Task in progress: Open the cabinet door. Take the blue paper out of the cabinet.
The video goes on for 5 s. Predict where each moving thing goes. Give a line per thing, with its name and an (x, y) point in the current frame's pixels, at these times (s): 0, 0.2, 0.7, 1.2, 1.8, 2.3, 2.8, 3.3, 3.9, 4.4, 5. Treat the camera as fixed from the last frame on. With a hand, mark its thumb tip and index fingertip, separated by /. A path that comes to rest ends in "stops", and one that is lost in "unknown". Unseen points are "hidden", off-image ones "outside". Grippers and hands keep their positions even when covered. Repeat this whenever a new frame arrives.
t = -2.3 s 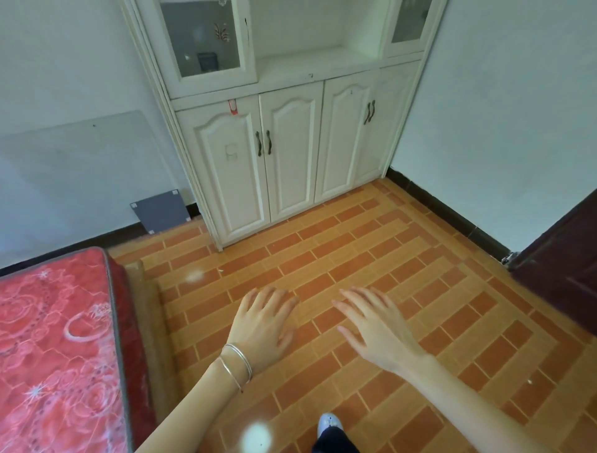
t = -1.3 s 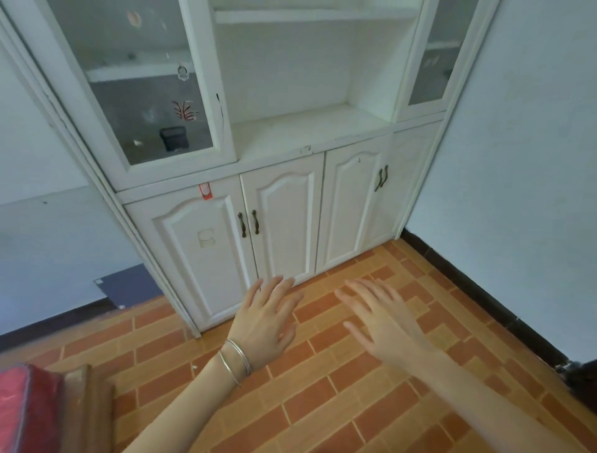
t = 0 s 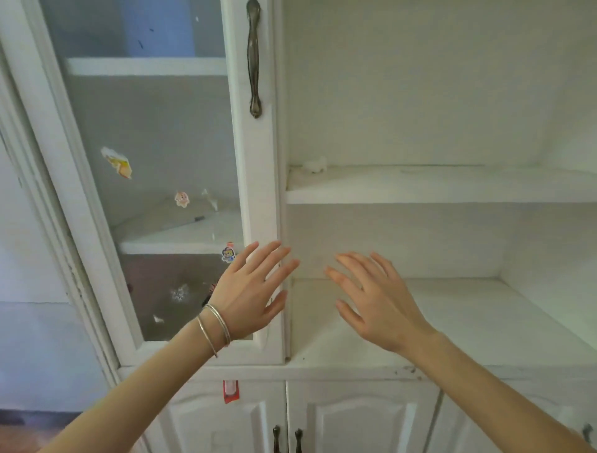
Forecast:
white cabinet door with glass pane: (154, 103) (154, 103) (154, 101) (151, 105) (111, 112) outside outside outside outside stops
left hand: (285, 290)/(291, 262) (281, 237)/(287, 212) (277, 220)/(285, 198) (276, 223)/(269, 219) (227, 268)/(228, 254) outside/(13, 343) outside outside outside (95, 222)/(99, 185) (123, 129)/(122, 104)
right hand: (336, 298)/(331, 270) (330, 240)/(328, 217) (323, 217)/(324, 189) (326, 221)/(326, 192) (298, 271)/(286, 238) (170, 357)/(173, 304) outside outside outside/(24, 298) (210, 213)/(211, 173) (204, 133)/(202, 104)

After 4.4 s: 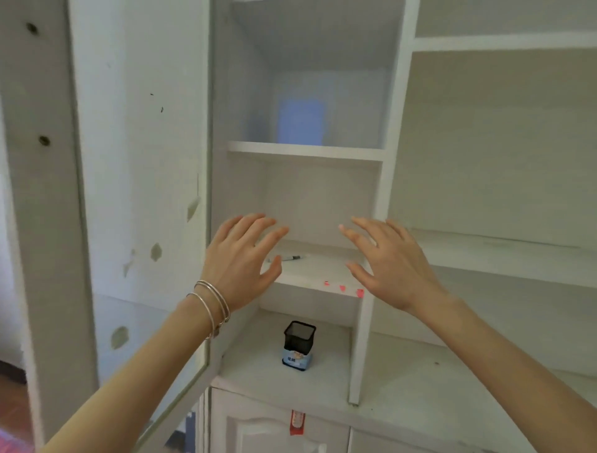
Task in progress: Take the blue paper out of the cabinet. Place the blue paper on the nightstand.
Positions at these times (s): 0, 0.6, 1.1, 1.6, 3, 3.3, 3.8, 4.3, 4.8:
blue L-shaped folded sheet: (301, 123) (301, 123) (301, 123) (301, 123) (324, 116) (333, 149) (312, 275) outside hidden
left hand: (277, 253)/(279, 230) (287, 193)/(287, 176) (275, 145)/(276, 132) (281, 131)/(282, 120) (271, 130)/(271, 114) (275, 106)/(277, 92) (267, 205)/(262, 171) (86, 413)/(119, 345) unknown
right hand: (350, 258)/(347, 230) (339, 200)/(337, 179) (316, 136)/(320, 120) (309, 114)/(315, 88) (344, 99)/(346, 80) (360, 138)/(358, 124) (377, 272)/(363, 284) (217, 385)/(196, 353) unknown

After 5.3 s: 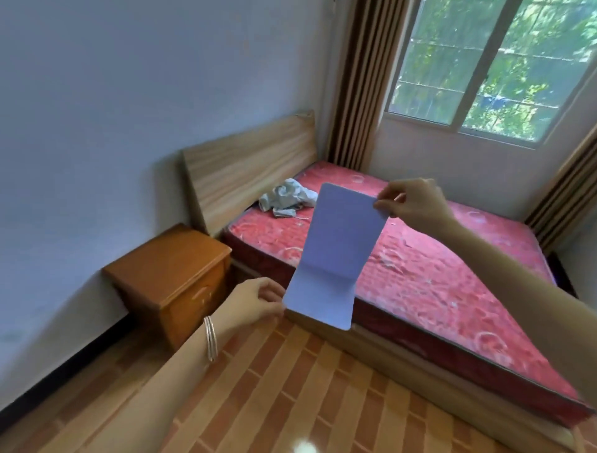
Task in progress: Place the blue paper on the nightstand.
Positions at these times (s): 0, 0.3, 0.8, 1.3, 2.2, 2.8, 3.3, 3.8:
blue L-shaped folded sheet: (333, 259) (268, 245) (196, 210) (140, 230) (128, 268) (135, 275) (115, 261) (113, 259)
left hand: (285, 307)/(286, 296) (240, 284)/(235, 276) (187, 242)/(181, 235) (137, 251)/(133, 247) (134, 284)/(127, 279) (146, 295)/(137, 286) (127, 273)/(117, 267) (122, 266)/(114, 262)
right hand: (377, 206)/(376, 205) (288, 194)/(289, 193) (201, 164)/(201, 163) (131, 190)/(131, 189) (120, 234)/(117, 236) (153, 258)/(139, 248) (140, 267)/(132, 262) (138, 258)/(129, 255)

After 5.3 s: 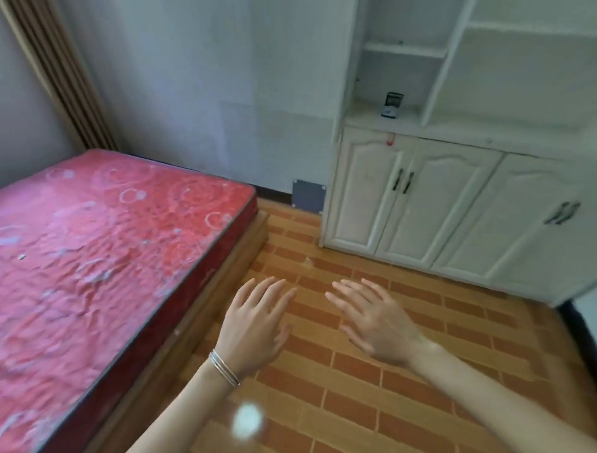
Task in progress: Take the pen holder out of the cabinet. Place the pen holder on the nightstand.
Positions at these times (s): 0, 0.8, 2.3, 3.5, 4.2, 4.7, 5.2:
black mesh pen holder: (392, 105) (392, 105) (392, 105) (393, 97) (370, 140) (398, 231) (470, 360)
left hand: (289, 326)/(292, 295) (431, 221)/(430, 203) (404, 105)/(402, 99) (378, 126)/(378, 122) (383, 170)/(367, 166) (447, 262)/(430, 271) (544, 402)/(535, 438)
right hand: (340, 328)/(330, 294) (466, 221)/(458, 203) (430, 106)/(425, 99) (399, 99)/(398, 99) (376, 137)/(375, 133) (400, 224)/(402, 219) (460, 339)/(469, 339)

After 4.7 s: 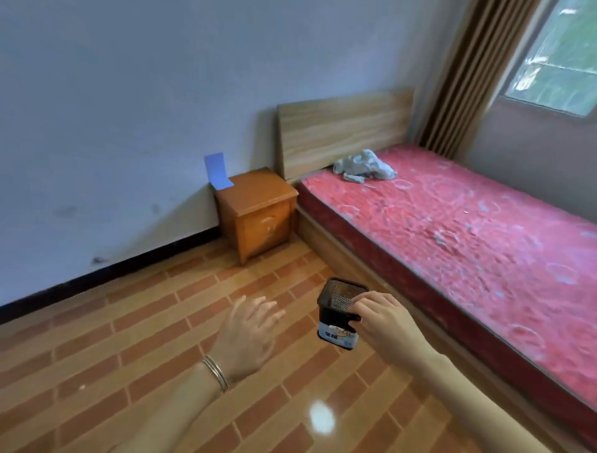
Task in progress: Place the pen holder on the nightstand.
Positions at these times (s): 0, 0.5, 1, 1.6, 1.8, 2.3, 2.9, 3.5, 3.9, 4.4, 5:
black mesh pen holder: (340, 314) (211, 220) (223, 168) (227, 145) (223, 134) (233, 128) (236, 148) (231, 164) stops
left hand: (274, 346)/(279, 321) (166, 247)/(170, 233) (184, 189)/(185, 181) (196, 160)/(197, 156) (197, 146)/(198, 144) (213, 140)/(213, 140) (227, 168)/(226, 165) (229, 190)/(229, 187) (228, 189)/(229, 185) stops
right hand: (352, 332)/(352, 319) (225, 232)/(222, 222) (233, 179)/(230, 171) (233, 149)/(233, 147) (227, 136)/(228, 135) (237, 130)/(236, 131) (245, 154)/(242, 152) (239, 169)/(237, 169) stops

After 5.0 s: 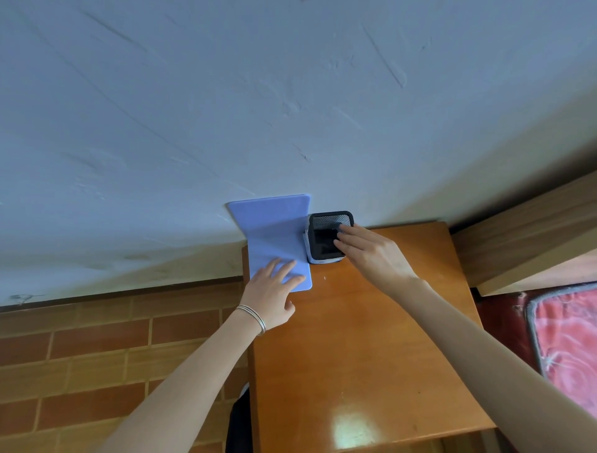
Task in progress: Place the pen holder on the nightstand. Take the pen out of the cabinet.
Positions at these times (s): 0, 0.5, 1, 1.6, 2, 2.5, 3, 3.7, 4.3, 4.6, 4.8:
black mesh pen holder: (327, 237) (356, 246) (356, 246) hidden hidden hidden hidden hidden hidden hidden hidden
left hand: (294, 295)/(304, 271) (313, 266)/(317, 243) unknown
right hand: (354, 252)/(339, 241) (398, 230)/(385, 204) unknown

